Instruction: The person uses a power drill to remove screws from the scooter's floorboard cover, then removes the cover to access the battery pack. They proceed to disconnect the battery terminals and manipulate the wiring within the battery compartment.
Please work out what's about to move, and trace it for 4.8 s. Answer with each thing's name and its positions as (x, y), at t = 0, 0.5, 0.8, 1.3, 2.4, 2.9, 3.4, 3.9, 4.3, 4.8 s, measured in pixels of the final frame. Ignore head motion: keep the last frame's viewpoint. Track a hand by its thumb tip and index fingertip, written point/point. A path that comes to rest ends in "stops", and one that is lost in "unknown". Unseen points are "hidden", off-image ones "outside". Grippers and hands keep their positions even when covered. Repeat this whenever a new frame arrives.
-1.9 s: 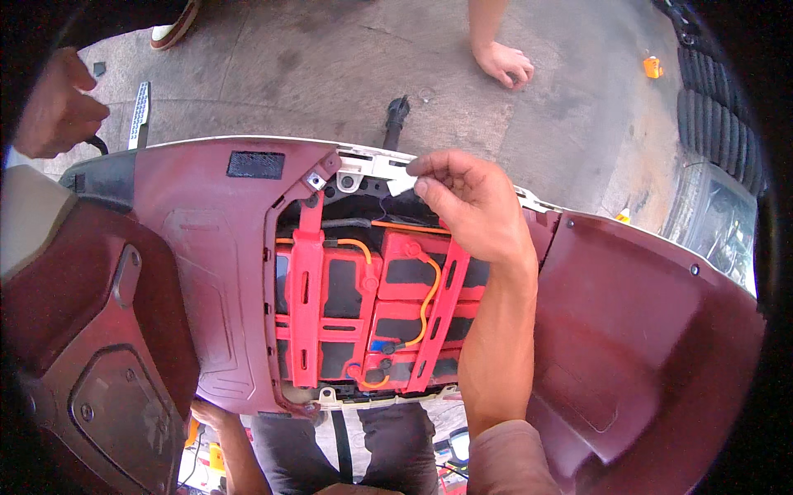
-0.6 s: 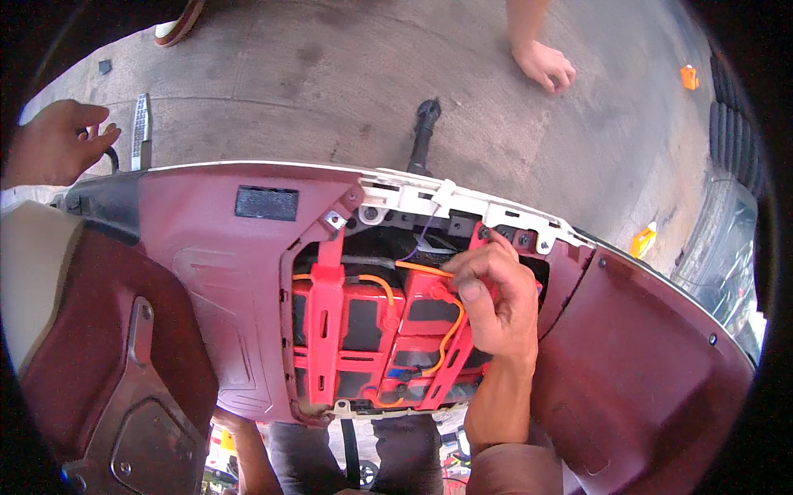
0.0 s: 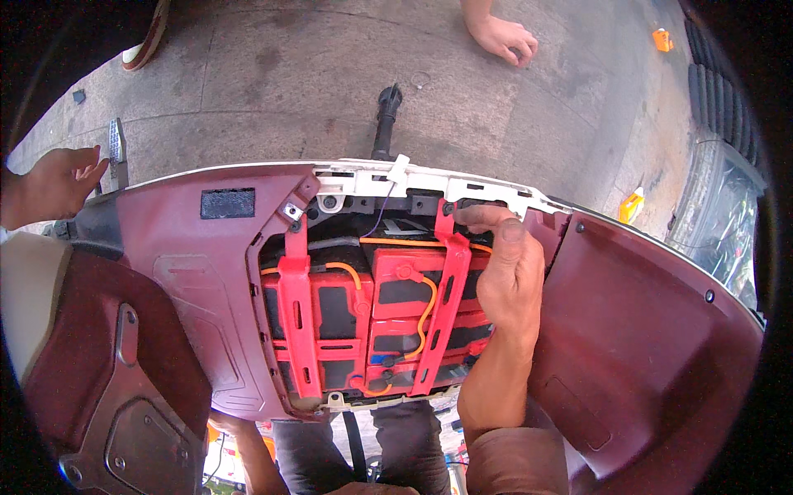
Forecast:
white wire connector: (399, 168) (313, 270) (306, 276) hidden hidden (358, 152) stops
left hand: (213, 394)/(202, 391) (204, 400)/(200, 389) (205, 394)/(200, 393) (205, 396)/(198, 392) (199, 388)/(195, 376) (186, 376)/(188, 356) (189, 369)/(192, 346) (335, 437)/(341, 417) (335, 449)/(359, 406) (349, 451)/(375, 404)
right hand: (494, 220)/(471, 209) (325, 344)/(329, 282) (315, 361)/(316, 292) (351, 291)/(353, 229) (353, 238)/(343, 219) (364, 188)/(364, 164) (438, 399)/(438, 379) (365, 492)/(372, 465) outside/(344, 458) outside/(364, 451)

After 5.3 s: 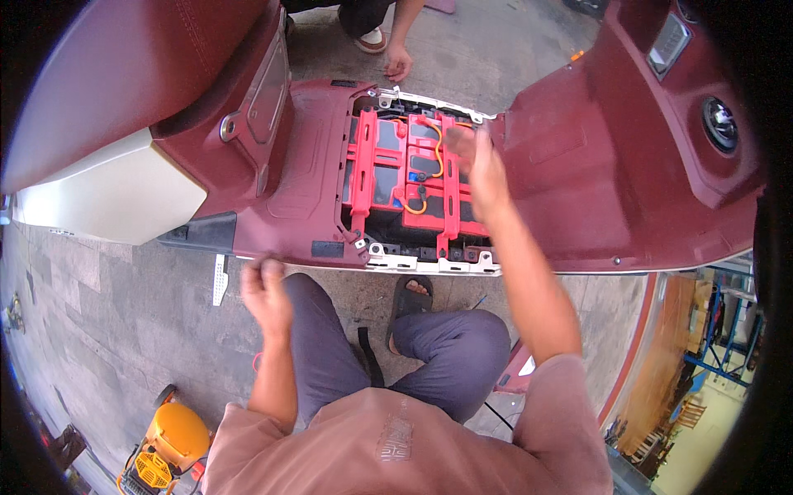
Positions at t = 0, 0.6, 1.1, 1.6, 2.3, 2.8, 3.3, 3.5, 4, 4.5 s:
left hand: (276, 263)/(274, 256) (255, 245)/(251, 240) (297, 276)/(295, 268) (395, 327)/(388, 311) (290, 267)/(289, 256) (271, 243)/(284, 236) stops
right hand: (483, 130)/(449, 131) (450, 226)/(469, 221) (439, 222)/(460, 216) (424, 182)/(426, 176) (424, 179)/(432, 167) (428, 175)/(432, 167) (426, 179)/(433, 180) (429, 181)/(433, 170) (432, 176)/(437, 169) (435, 182)/(438, 174)

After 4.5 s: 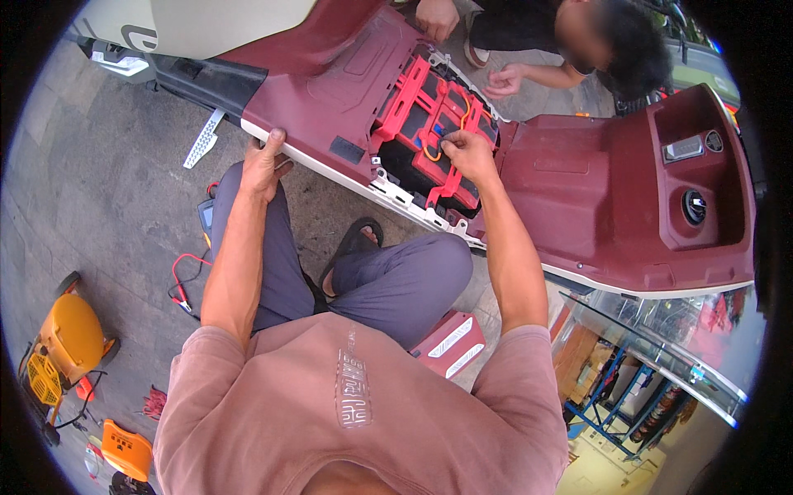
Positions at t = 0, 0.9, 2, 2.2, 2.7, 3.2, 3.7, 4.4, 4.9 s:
right hand: (442, 146)/(445, 141) (446, 129)/(446, 130) (450, 134)/(446, 126) stops

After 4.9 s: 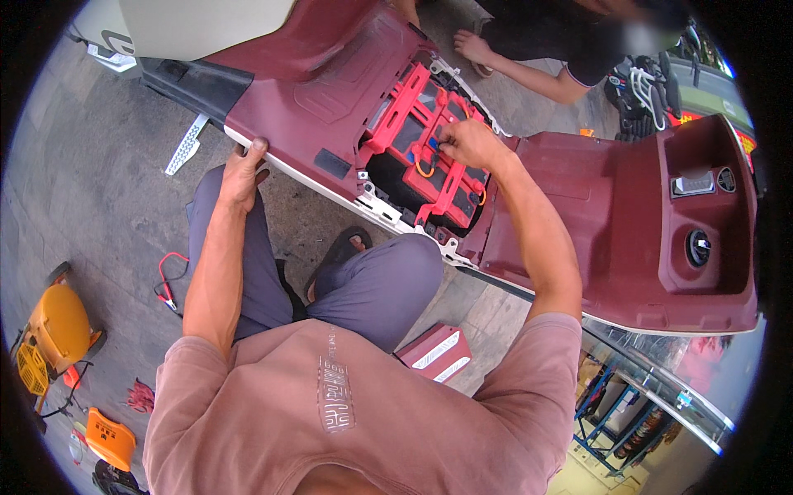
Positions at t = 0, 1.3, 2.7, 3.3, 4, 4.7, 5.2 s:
left hand: (259, 139)/(256, 135) (439, 150)/(437, 137) (436, 140)/(429, 136) (441, 142)/(434, 136) stops
right hand: (445, 149)/(446, 143) (440, 149)/(442, 140) (479, 185)/(477, 181) stops

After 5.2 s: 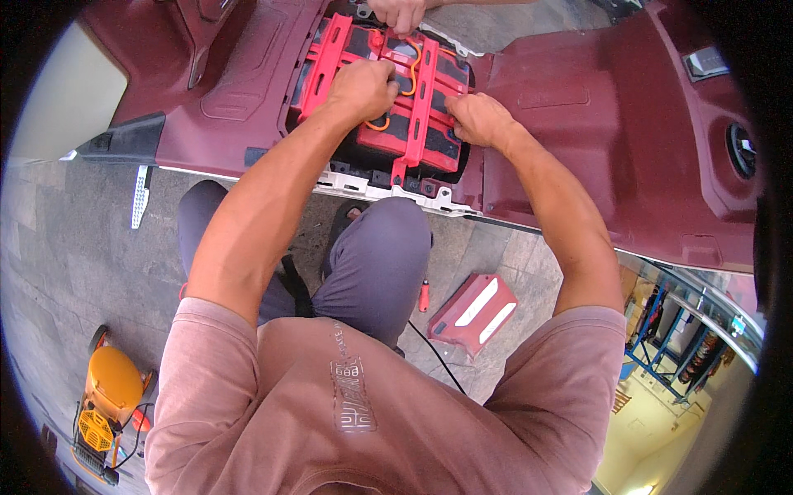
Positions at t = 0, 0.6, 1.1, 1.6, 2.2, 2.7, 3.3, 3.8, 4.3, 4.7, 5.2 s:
red-handled screwdriver: (424, 292) (424, 292) (424, 292) (420, 285) (486, 203) (497, 165) (495, 152) (487, 154) (493, 173) (496, 170) (515, 156)
black battery terminal cap: (452, 119) (454, 114) (453, 123) (451, 132) stops
left hand: (394, 84)/(386, 77) (392, 81)/(390, 77) (375, 81)/(372, 75) (444, 128)/(448, 117) (435, 124)/(448, 121) (434, 126)/(449, 128) (434, 126)/(448, 120) (437, 127)/(448, 122) (447, 133)/(447, 124) stops
right hand: (461, 122)/(458, 113) (460, 126)/(457, 114) (426, 157)/(420, 143) (415, 295)/(426, 291) (484, 233)/(488, 203) (505, 181)/(497, 173) (512, 170)/(500, 158) (495, 177)/(489, 168) (496, 183)/(488, 165) (496, 177)/(490, 159) (510, 160)/(511, 144)

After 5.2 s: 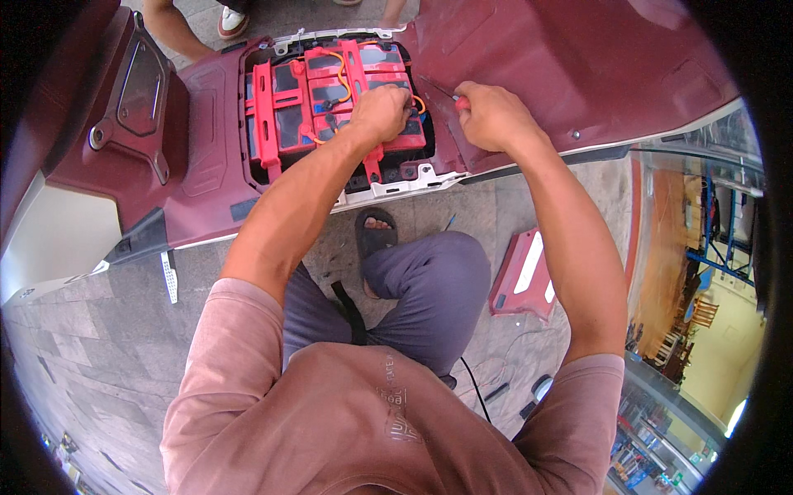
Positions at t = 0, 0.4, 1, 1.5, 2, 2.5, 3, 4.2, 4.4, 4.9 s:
red-handled screwdriver: (461, 103) (464, 98) (470, 109) (467, 101) (456, 111) (442, 118) (436, 126) (453, 131) (452, 145) (434, 120)
right hand: (467, 110)/(464, 94) (470, 104)/(465, 91) (478, 113)/(472, 103) (475, 107)/(470, 94) (475, 124)/(468, 118) (466, 134)/(457, 128) (454, 145)/(448, 140) (449, 138)/(455, 126) (451, 150)/(459, 132) (449, 140)/(447, 136)

